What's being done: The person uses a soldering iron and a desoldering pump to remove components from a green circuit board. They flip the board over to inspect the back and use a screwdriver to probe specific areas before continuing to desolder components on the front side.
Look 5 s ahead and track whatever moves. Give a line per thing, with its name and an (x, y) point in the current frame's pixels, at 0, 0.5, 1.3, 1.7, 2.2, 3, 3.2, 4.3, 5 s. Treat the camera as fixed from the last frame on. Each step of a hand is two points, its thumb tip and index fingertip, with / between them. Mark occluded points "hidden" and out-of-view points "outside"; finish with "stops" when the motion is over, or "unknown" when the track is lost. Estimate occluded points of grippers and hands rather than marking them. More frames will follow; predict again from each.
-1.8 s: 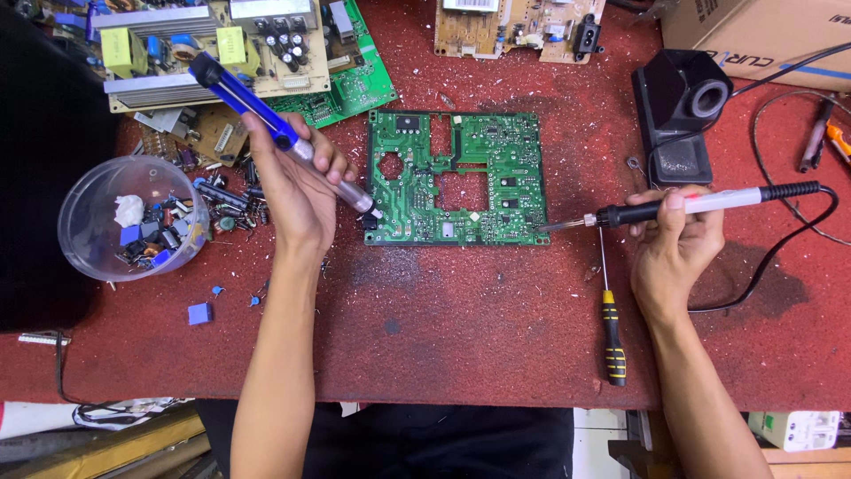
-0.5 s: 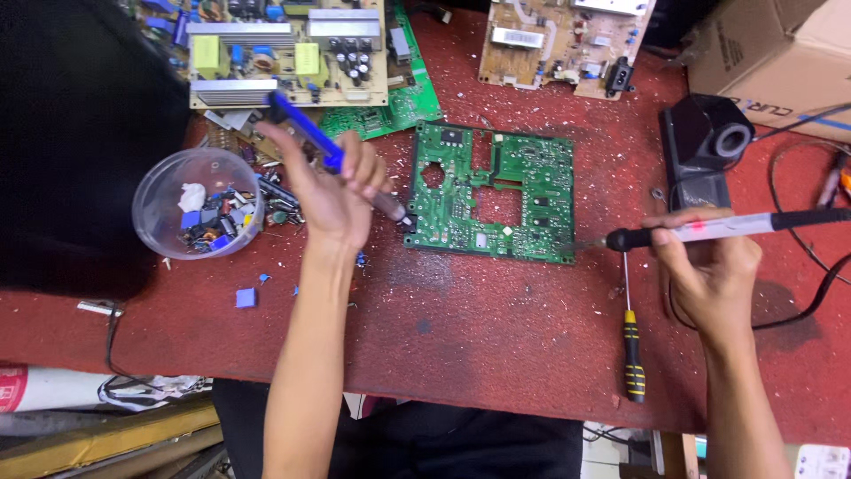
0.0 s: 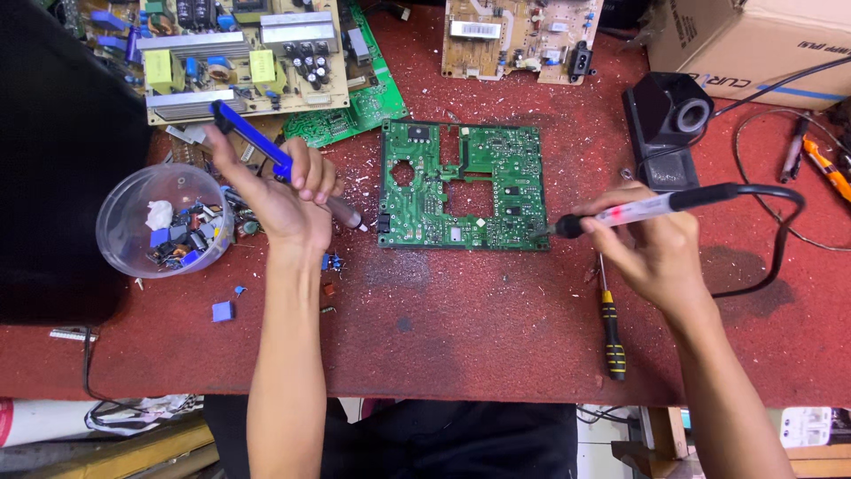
blue and silver desoldering pump: (286, 165) (288, 162) (294, 171) (282, 164) (321, 147) (490, 203) (496, 204) (412, 168) (294, 152)
black and white soldering iron: (625, 214) (658, 207) (661, 212) (661, 212) (660, 213) (688, 210) (689, 211) (663, 212) (665, 218)
left hand: (211, 144)/(293, 187) (231, 139)/(296, 176) (225, 141)/(294, 151) (255, 142)/(241, 166) (334, 145)/(304, 116) (500, 218)/(494, 193) (507, 219)/(502, 196) (428, 173)/(407, 159) (295, 139)/(270, 119)
right hand: (585, 222)/(596, 210) (652, 200)/(649, 202) (659, 203)/(652, 207) (660, 203)/(654, 206) (658, 204)/(654, 207) (690, 201)/(690, 203) (691, 201)/(691, 204) (659, 205)/(657, 206) (659, 212)/(658, 209)

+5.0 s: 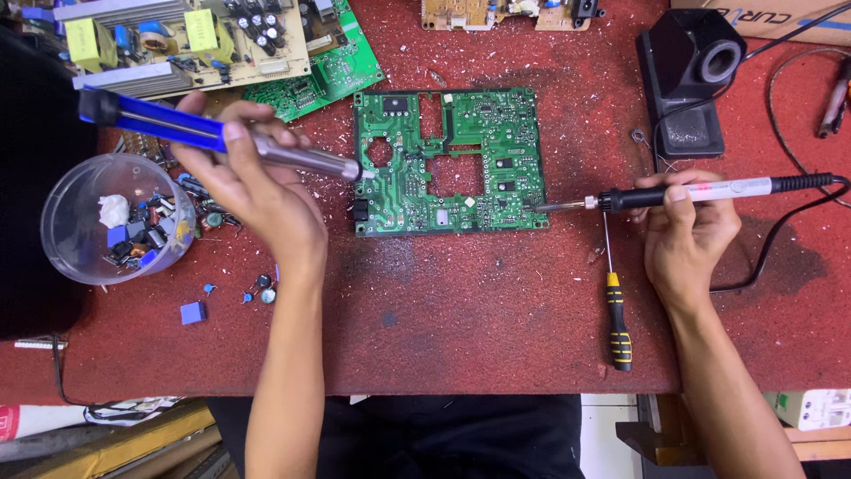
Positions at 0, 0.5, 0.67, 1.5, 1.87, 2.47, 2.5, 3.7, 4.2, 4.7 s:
blue and silver desoldering pump: (233, 138) (214, 147) (217, 159) (335, 143) (447, 171) (499, 193) (502, 195) (306, 137) stops
black and white soldering iron: (683, 193) (684, 194) (691, 194) (680, 190) (681, 192) (706, 191) (705, 191) (681, 193) stops
left hand: (231, 123)/(197, 99) (174, 125)/(218, 125) (115, 153)/(222, 170) (356, 143)/(312, 91) (457, 183)/(437, 138) (508, 214)/(501, 172) (510, 215)/(504, 175) (326, 135)/(274, 104) (320, 131)/(269, 98) (325, 130)/(278, 99)
right hand: (676, 186)/(675, 181) (677, 187)/(677, 184) (685, 185)/(686, 184) (673, 183)/(672, 182) (675, 184)/(670, 183) (702, 182)/(700, 182) (702, 183)/(701, 182) (676, 187)/(676, 184) stops

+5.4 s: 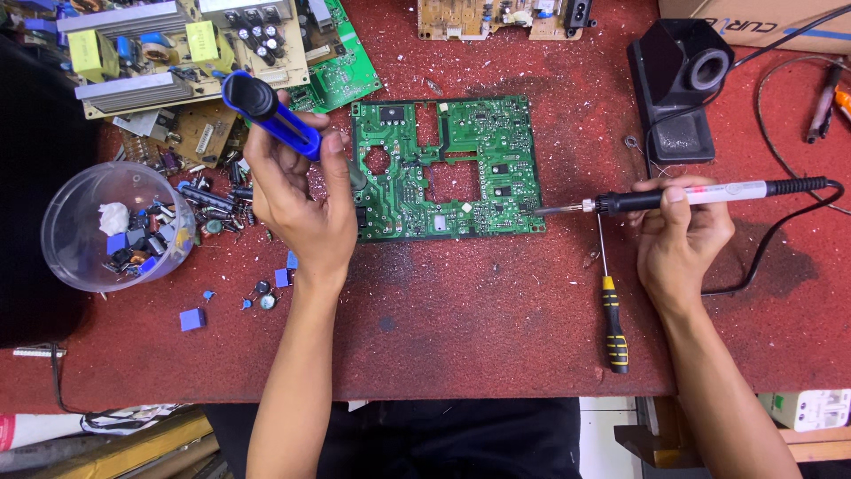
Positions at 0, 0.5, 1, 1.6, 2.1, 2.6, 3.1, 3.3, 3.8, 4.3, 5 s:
blue and silver desoldering pump: (306, 141) (258, 143) (249, 174) (263, 140) (482, 198) (494, 205) (370, 173) (378, 172) stops
black and white soldering iron: (675, 197) (673, 196) (673, 197) (679, 196) (705, 192) (710, 192) (682, 195) stops
left hand: (327, 136)/(278, 105) (271, 139)/(235, 106) (215, 156)/(232, 136) (278, 138)/(236, 89) (502, 212)/(491, 182) (511, 221)/(502, 189) (399, 173)/(368, 163) (405, 175)/(376, 163) (399, 171)/(369, 156) stops
right hand: (673, 188)/(672, 187) (671, 190)/(672, 187) (669, 189)/(669, 186) (676, 188)/(674, 188) (706, 183)/(702, 185) (706, 182)/(707, 182) (680, 187)/(676, 186) (669, 186)/(663, 186) (671, 186)/(671, 183) stops

